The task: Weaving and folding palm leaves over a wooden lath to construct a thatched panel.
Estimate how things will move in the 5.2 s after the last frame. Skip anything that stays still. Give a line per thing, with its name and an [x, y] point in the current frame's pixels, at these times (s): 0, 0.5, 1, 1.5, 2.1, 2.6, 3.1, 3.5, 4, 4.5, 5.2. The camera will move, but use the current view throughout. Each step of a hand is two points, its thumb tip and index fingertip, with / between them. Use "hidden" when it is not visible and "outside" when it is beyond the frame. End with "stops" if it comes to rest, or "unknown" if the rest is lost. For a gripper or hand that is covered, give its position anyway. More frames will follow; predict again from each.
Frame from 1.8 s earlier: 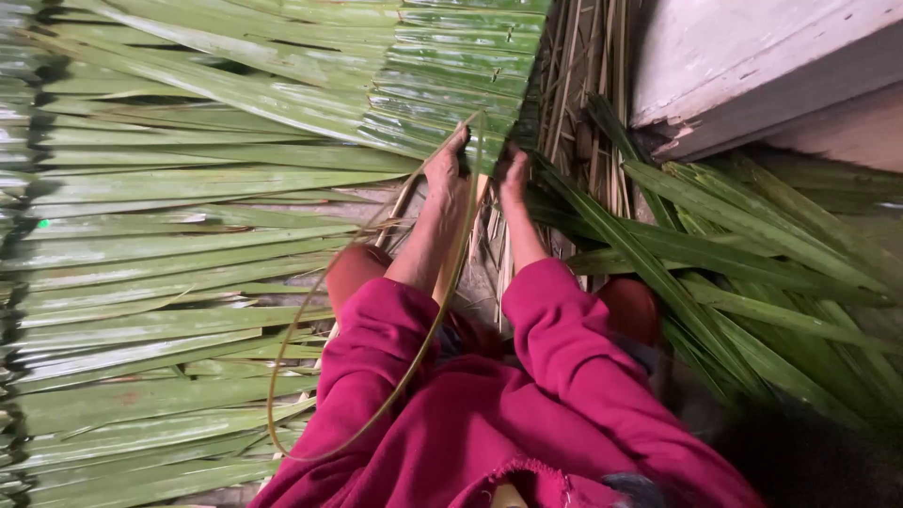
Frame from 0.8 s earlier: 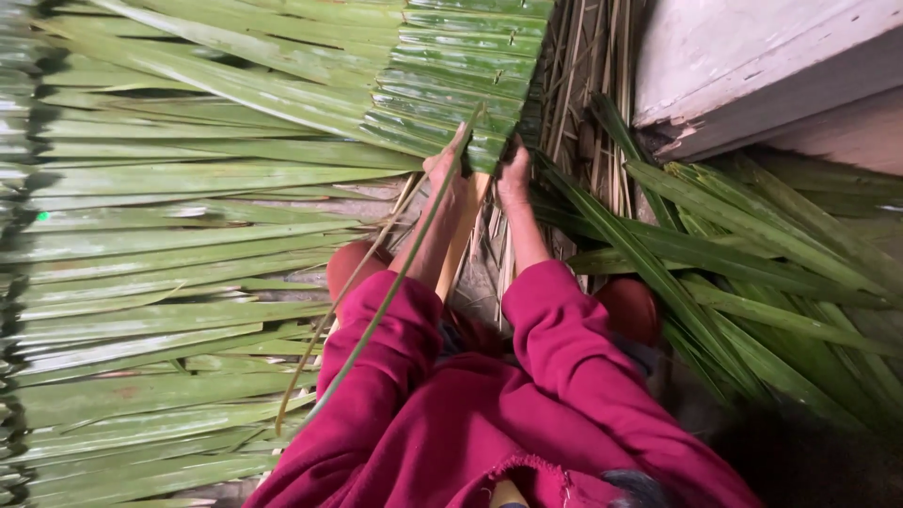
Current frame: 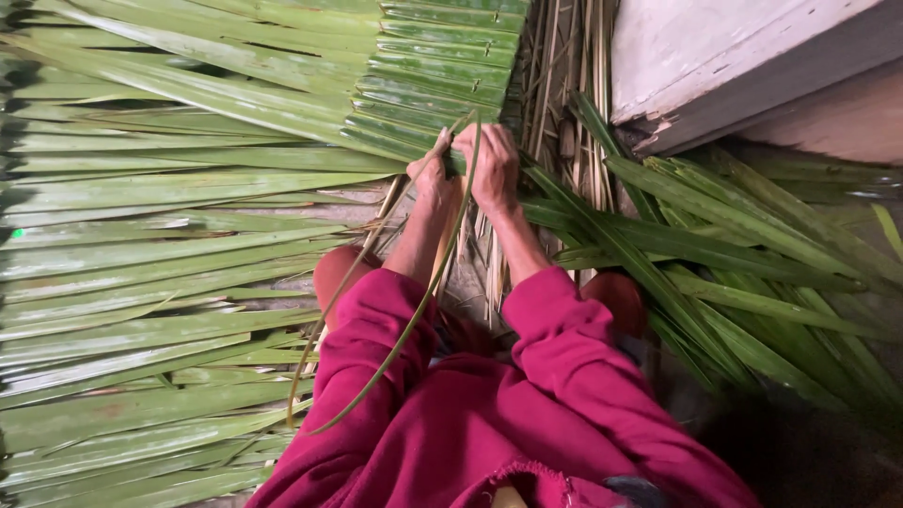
wooden lath: [443, 254] [435, 262] [435, 276] stops
thin flexible stitching strip: [406, 332] [381, 389] [309, 336] [363, 218] [373, 187] [354, 156] [381, 162] [368, 99] [398, 49] [411, 72] [417, 69]
left hand: [450, 130]/[442, 148] [442, 154]/[435, 167] [446, 157]/[451, 119] [442, 163]/[456, 124] [448, 156]/[453, 123] [450, 156]/[457, 122] stops
right hand: [453, 140]/[459, 142] [456, 155]/[460, 147] [453, 158]/[451, 152] [459, 154]/[455, 158] [489, 103]/[490, 99] [477, 112]/[475, 107] [454, 164]/[460, 158] [450, 163]/[459, 164] [438, 174]/[448, 172] [436, 170]/[444, 169] [449, 175]/[451, 169]

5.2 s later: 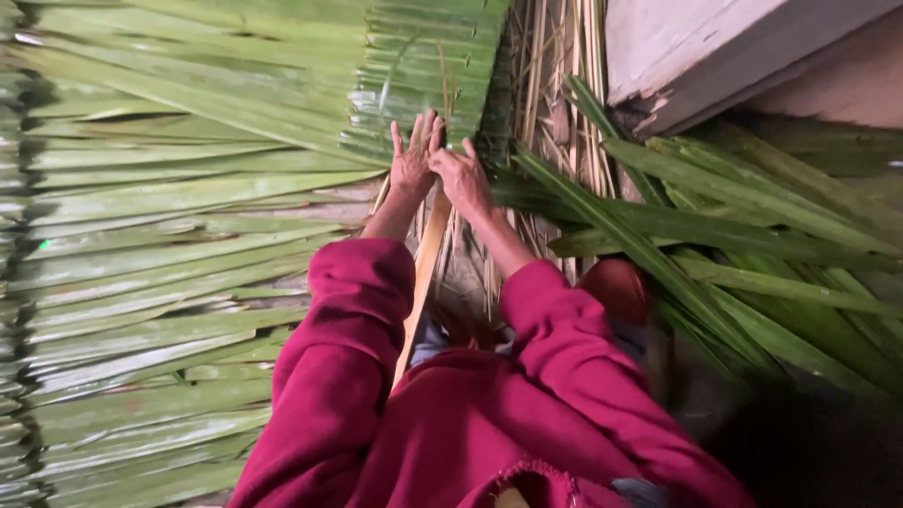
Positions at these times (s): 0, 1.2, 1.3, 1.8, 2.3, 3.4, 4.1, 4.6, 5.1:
thin flexible stitching strip: [395, 63] [457, 36] [457, 36] [454, 40] [454, 43] [403, 124] [388, 191] [331, 88] [430, 63]
right hand: [431, 169]/[433, 163] [426, 167]/[428, 164] [415, 174]/[420, 172] [422, 182]/[421, 181] [424, 172]/[427, 171] [432, 177]/[431, 154] [423, 182]/[430, 160] [431, 168]/[437, 167] [434, 164]/[435, 169]

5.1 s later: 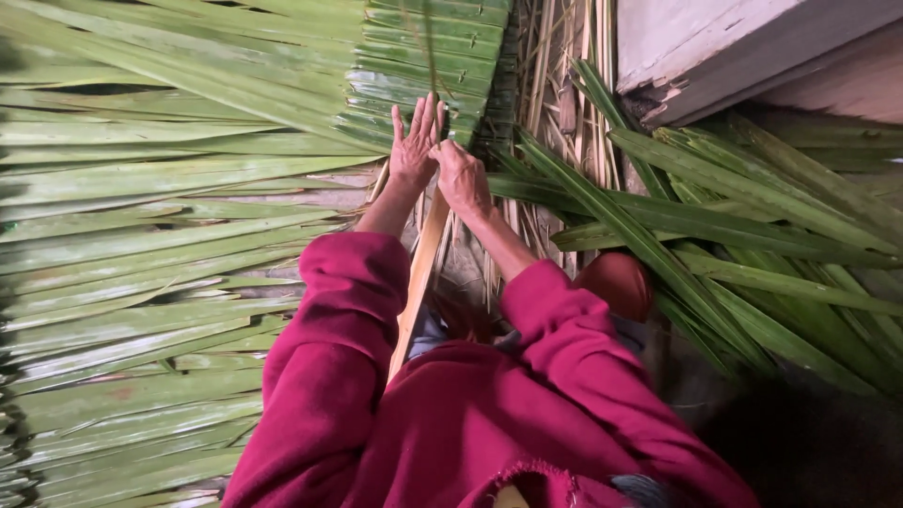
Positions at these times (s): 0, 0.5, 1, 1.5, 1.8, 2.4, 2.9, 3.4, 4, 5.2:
stitched palm thatch panel: [426, 62] [423, 65] [422, 68] [420, 70] [420, 71] [423, 71] [428, 77] [423, 84] [411, 84] [411, 84]
thin flexible stitching strip: [429, 42] [408, 46] [374, 80] [361, 90] [335, 91] [402, 58] [225, 231] stops
long green palm leaf: [691, 220] [691, 220] [691, 220] [691, 220] [691, 220] [691, 220] [691, 220] [691, 220] [674, 218] [615, 234]
long green palm leaf: [643, 240] [643, 240] [643, 240] [643, 240] [643, 240] [643, 240] [644, 250] [672, 228] [679, 220] [677, 244]
left hand: [437, 142]/[440, 103] [442, 139]/[443, 101] [434, 137]/[442, 100] [431, 137]/[440, 101] [432, 140]/[440, 101] [429, 140]/[441, 101] [440, 143]/[445, 100] [423, 161]/[426, 116] [527, 241]/[507, 217] [488, 194]/[491, 190]
right hand: [434, 152]/[435, 157] [439, 173]/[437, 173] [429, 200]/[424, 198] [420, 215]/[427, 230] [415, 219]/[423, 232] [425, 217]/[419, 226] [577, 213]/[593, 171] [614, 184]/[622, 143] [566, 230]/[575, 182] [591, 197]/[627, 171]

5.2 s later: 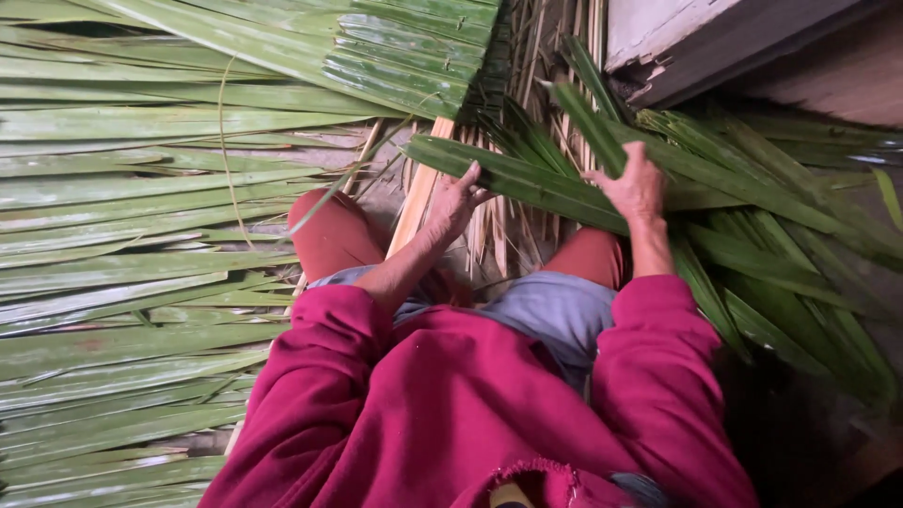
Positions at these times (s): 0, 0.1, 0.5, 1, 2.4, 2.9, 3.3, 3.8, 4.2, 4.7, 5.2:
long green palm leaf: [607, 212] [603, 218] [602, 224] [595, 225] [539, 157] [539, 151] [537, 152] [533, 154] [524, 154] [527, 154] [532, 156]
long green palm leaf: [666, 226] [658, 234] [626, 211] [617, 212] [548, 135] [556, 139] [555, 142] [551, 143] stops
left hand: [479, 164]/[481, 160] [480, 164]/[483, 160] [486, 163]/[488, 159] [482, 161]/[482, 159] [391, 90]/[385, 101] stops
right hand: [583, 173]/[621, 149] [561, 169]/[594, 140] [528, 163]/[542, 150] [497, 164]/[514, 147] [442, 184]/[451, 189] [478, 105]/[477, 99] [483, 108]/[497, 110] [468, 100]/[493, 116] [457, 99]/[476, 123] [457, 95]/[480, 116] [448, 93]/[476, 118]

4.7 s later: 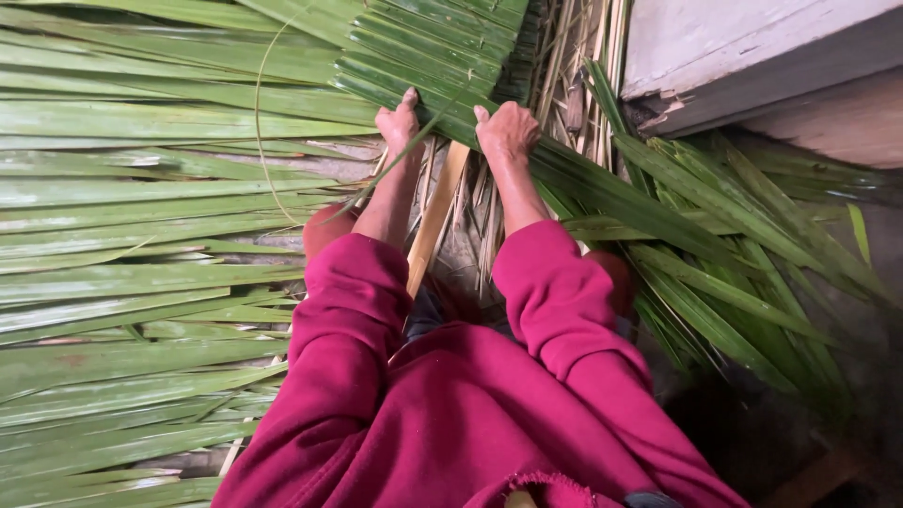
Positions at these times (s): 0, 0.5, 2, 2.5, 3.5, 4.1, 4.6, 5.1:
stitched palm thatch panel: [437, 37] [437, 37] [458, 37] [461, 37] [468, 30] [468, 26] [460, 28] [453, 28]
long green palm leaf: [553, 171] [555, 174] [548, 180] [553, 180] [554, 167] [552, 163] [548, 174] [449, 130]
long green palm leaf: [567, 162] [567, 166] [563, 170] [568, 172] [566, 157] [560, 149] [556, 158] [449, 107]
left hand: [410, 93]/[403, 103] [412, 92]/[406, 105] [467, 112]/[454, 127] [468, 107]/[451, 131] [477, 102]/[464, 127] [457, 95]/[486, 127] [435, 89]/[430, 102] [399, 74]/[394, 79]
right hand: [480, 109]/[501, 131] [471, 106]/[496, 133] [479, 114]/[497, 123] [478, 114]/[496, 122] [481, 105]/[496, 111] [481, 94]/[495, 101] [476, 99]/[489, 104] [478, 109]/[484, 110]

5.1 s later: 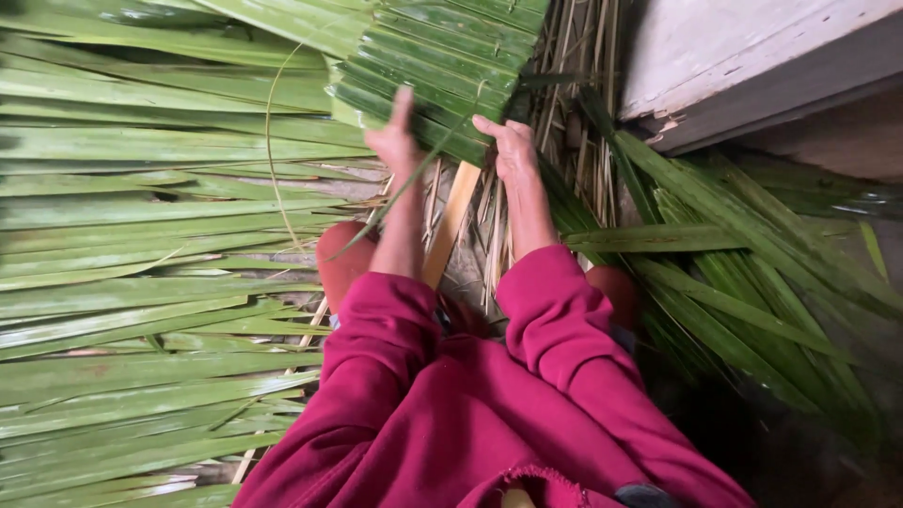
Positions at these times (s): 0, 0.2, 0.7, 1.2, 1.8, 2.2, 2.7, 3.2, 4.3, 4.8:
stitched palm thatch panel: [451, 48] [458, 48] [455, 52] [456, 52] [459, 43] [459, 43] [459, 43] [448, 54] [444, 58] [445, 68]
wooden lath: [439, 254] [439, 261] [433, 265] [432, 268] [438, 251] [438, 251] [438, 251] [436, 254] [429, 266] [429, 269]
long green palm leaf: [451, 144] [441, 145] [417, 140] [419, 139] [425, 153] [423, 140] [423, 136] [418, 129] [418, 122] [419, 130]
long green palm leaf: [451, 123] [445, 123] [421, 119] [425, 118] [430, 129] [428, 116] [429, 113] [423, 107] [423, 101] [425, 109]
left hand: [402, 93]/[398, 98] [392, 88]/[379, 87] [378, 101]/[384, 108] [390, 88]/[382, 113] [388, 117]/[388, 135] [389, 97]/[387, 114] [385, 94]/[385, 109] [379, 92]/[382, 93] [378, 80]/[384, 88] [380, 89]/[388, 97]
right hand: [480, 123]/[486, 124] [484, 131]/[498, 135] [476, 130]/[501, 141] [475, 124]/[489, 125] [509, 125]/[511, 124] [507, 120]/[511, 113] [504, 117]/[507, 112] [503, 122]/[501, 116] [501, 124]/[498, 119] [490, 97]/[486, 105]

